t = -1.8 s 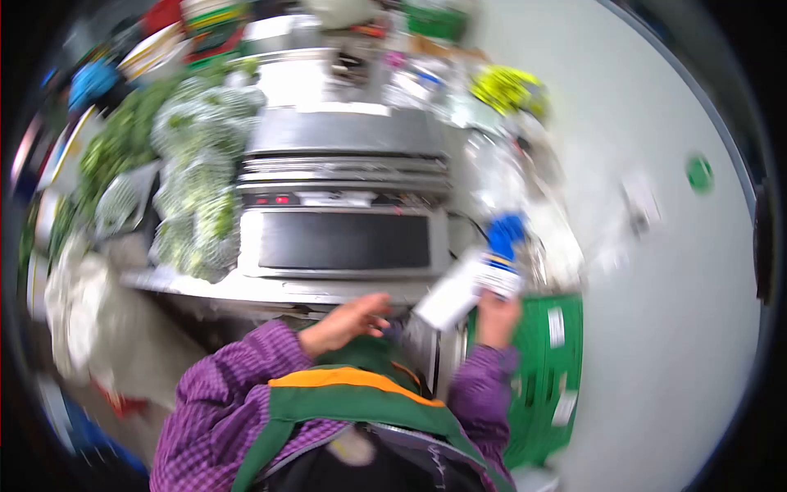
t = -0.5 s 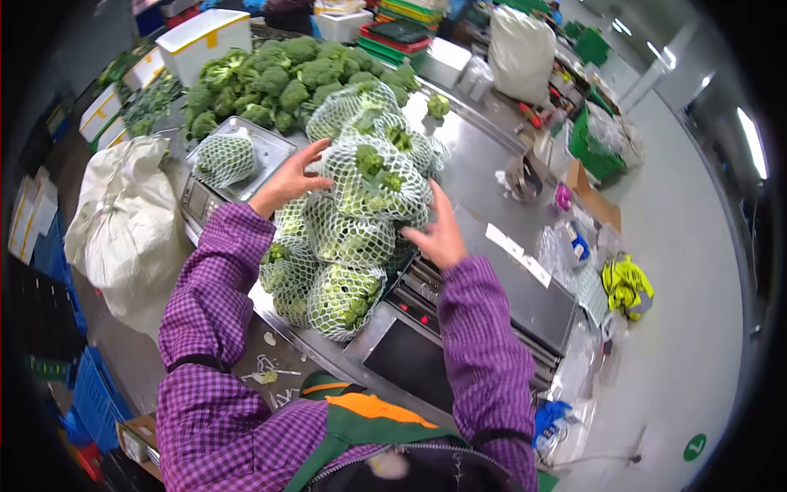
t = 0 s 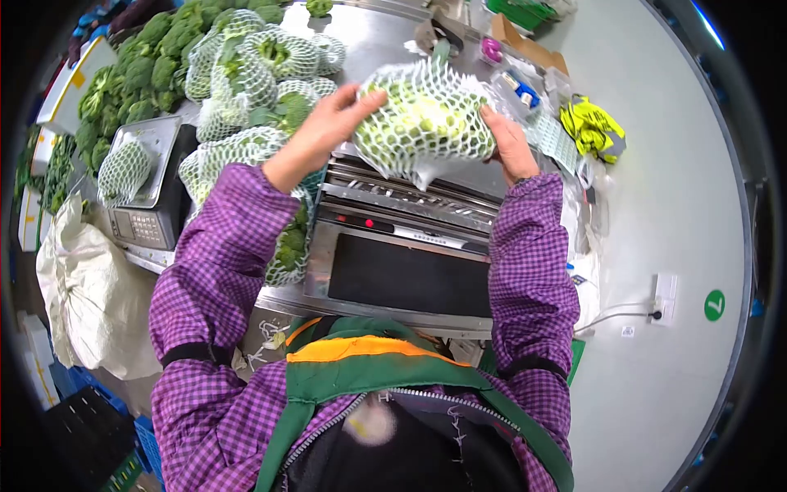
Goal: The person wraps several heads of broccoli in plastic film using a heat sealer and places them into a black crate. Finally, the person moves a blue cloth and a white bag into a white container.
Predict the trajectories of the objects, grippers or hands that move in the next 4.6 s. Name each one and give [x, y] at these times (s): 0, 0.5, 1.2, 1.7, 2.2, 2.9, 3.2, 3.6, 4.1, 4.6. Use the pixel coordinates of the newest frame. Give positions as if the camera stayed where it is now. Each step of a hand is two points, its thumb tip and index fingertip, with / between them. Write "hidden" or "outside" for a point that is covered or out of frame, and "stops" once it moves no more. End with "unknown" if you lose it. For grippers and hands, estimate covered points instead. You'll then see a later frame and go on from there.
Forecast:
broccoli in white foam net: [424, 121] [475, 172] [475, 172] [475, 172] [477, 170] [432, 316] [434, 319] [434, 323] [412, 335] [421, 366]
clear plastic film sheet: hidden [446, 210] [454, 230] [569, 226] [466, 191] [427, 303] [427, 313] [425, 316] [407, 323] [408, 353]
left hand: [382, 92]/[371, 96] [372, 161]/[358, 161] [364, 225]/[371, 228] [444, 157]/[471, 173] [436, 179]/[432, 142] [376, 284]/[412, 314] [366, 341]/[372, 348] [317, 311]/[325, 323] [382, 335]/[387, 323] [428, 317]/[450, 330]
right hand: [483, 108]/[467, 121] [529, 191]/[518, 202] [526, 231]/[521, 226] [647, 246]/[637, 258] [502, 207]/[498, 154] [477, 303]/[451, 331] [484, 332]/[474, 336] [504, 317]/[495, 321] [430, 325]/[420, 328] [437, 330]/[424, 332]

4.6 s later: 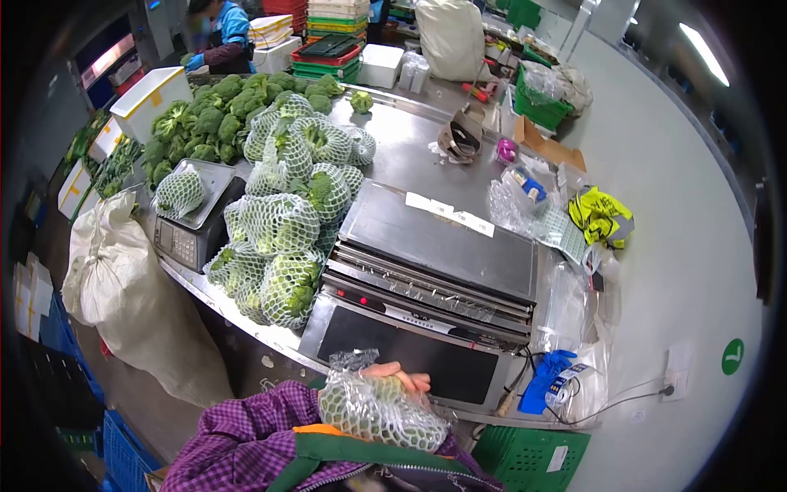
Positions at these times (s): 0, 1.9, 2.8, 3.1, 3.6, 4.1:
broccoli in white foam net: [381, 410] [529, 401] hidden hidden hidden hidden
left hand: [396, 365]/[416, 382] [468, 455]/[478, 438] [194, 483]/[189, 472] [147, 473]/[147, 470] [116, 460]/[118, 458] outside
right hand: [410, 389]/[397, 388] [553, 393]/[558, 386] [158, 457]/[159, 457] [129, 455]/[131, 455] [106, 457]/[108, 457] outside

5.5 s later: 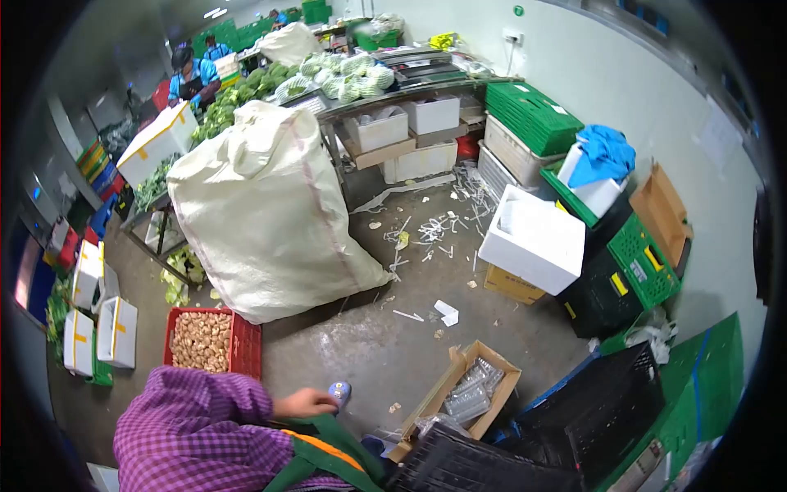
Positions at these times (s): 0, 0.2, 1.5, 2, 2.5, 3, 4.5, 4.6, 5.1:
black folding crate: [470, 456] [460, 443] [85, 237] [199, 278] [235, 315] [305, 358] [308, 368] [310, 366] [297, 355]

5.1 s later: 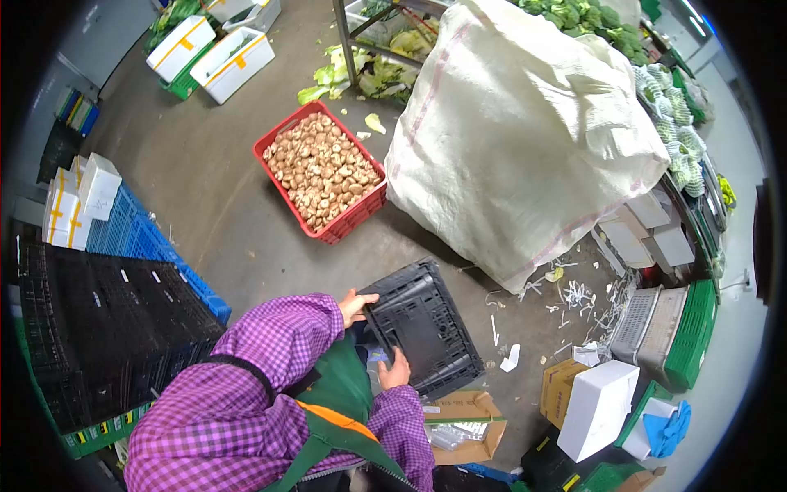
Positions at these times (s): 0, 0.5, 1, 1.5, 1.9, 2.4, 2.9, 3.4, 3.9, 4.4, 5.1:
broccoli in white foam net: hidden hidden hidden hidden hidden [716, 263] [716, 263] [718, 264] [715, 263] [716, 263] [745, 285]
black folding crate: [421, 330] [480, 352] [588, 422] [652, 425] [684, 377] [715, 331] [732, 328] [706, 337] [742, 279] stops
left hand: [379, 298]/[360, 292] [420, 330]/[420, 316] [409, 302]/[405, 297] [604, 297]/[603, 296] [668, 272]/[664, 265] [699, 264]/[695, 257] [728, 296]/[726, 290] [726, 262]/[725, 248] [720, 257]/[718, 251] [721, 262]/[718, 251] [743, 285]/[746, 270]
right hand: [382, 362]/[396, 348] [507, 363]/[505, 369] [564, 489]/[566, 483] outside [643, 462]/[643, 456] [685, 411]/[684, 409] [697, 412]/[694, 413] [698, 399]/[694, 405] [735, 296]/[734, 295] [735, 292]/[734, 290] [745, 298]/[740, 293]

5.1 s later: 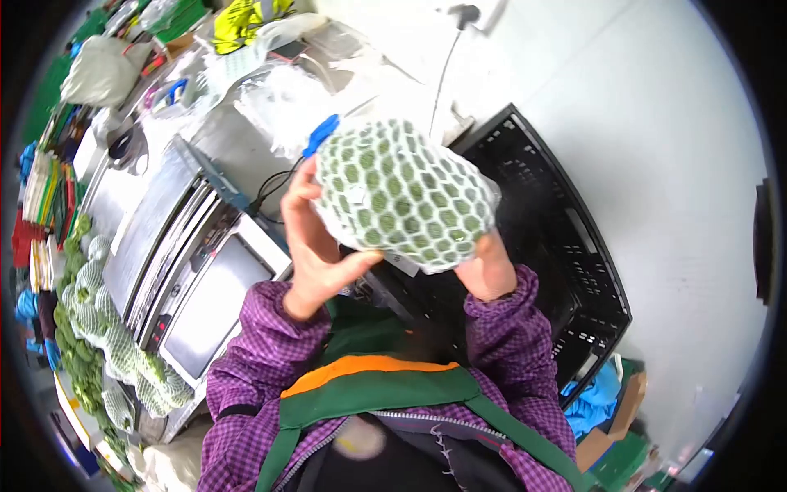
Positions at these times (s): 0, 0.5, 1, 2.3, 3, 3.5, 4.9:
broccoli in white foam net: [403, 194] [485, 191] [474, 209] stops
broccoli in white foam net: [124, 356] [124, 356] [124, 356] [121, 249] [111, 253] [109, 248] [178, 339]
clear plastic film sheet: hidden hidden hidden [141, 292] [136, 313] [138, 249] [180, 334]
left hand: [380, 257]/[320, 181] [379, 274]/[379, 257] unknown
right hand: [469, 242]/[446, 183] [516, 214]/[500, 196] unknown

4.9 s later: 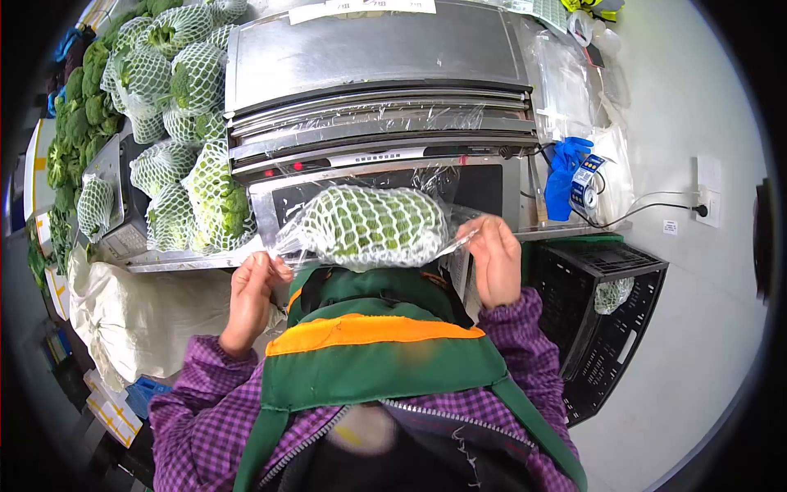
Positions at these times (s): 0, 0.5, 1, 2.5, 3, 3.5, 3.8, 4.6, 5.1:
broccoli in white foam net: [373, 228] [366, 258] [383, 313] [601, 286] hidden hidden hidden [608, 303] [608, 303]
broccoli in white foam net: [144, 80] [144, 80] [144, 80] [144, 80] [144, 80] [144, 77] [141, 91] [307, 40] [327, 36]
clear plastic film sheet: [375, 221] [368, 252] [385, 295] hidden hidden hidden hidden hidden hidden
left hand: [267, 259]/[283, 267] [307, 268]/[315, 269] [327, 264]/[350, 243] [507, 258]/[509, 245] [163, 181]/[149, 172] [147, 70]/[115, 89] [114, 102]/[125, 94] [261, 36]/outside [281, 70]/[266, 12]
right hand: [488, 220]/[472, 226] [429, 257]/[422, 260] [406, 282]/[395, 271] [596, 304]/[610, 299] [576, 158]/[577, 142] [324, 157]/[318, 147] [287, 149]/[283, 139] [370, 15]/[381, 11] [406, 25]/[401, 22]

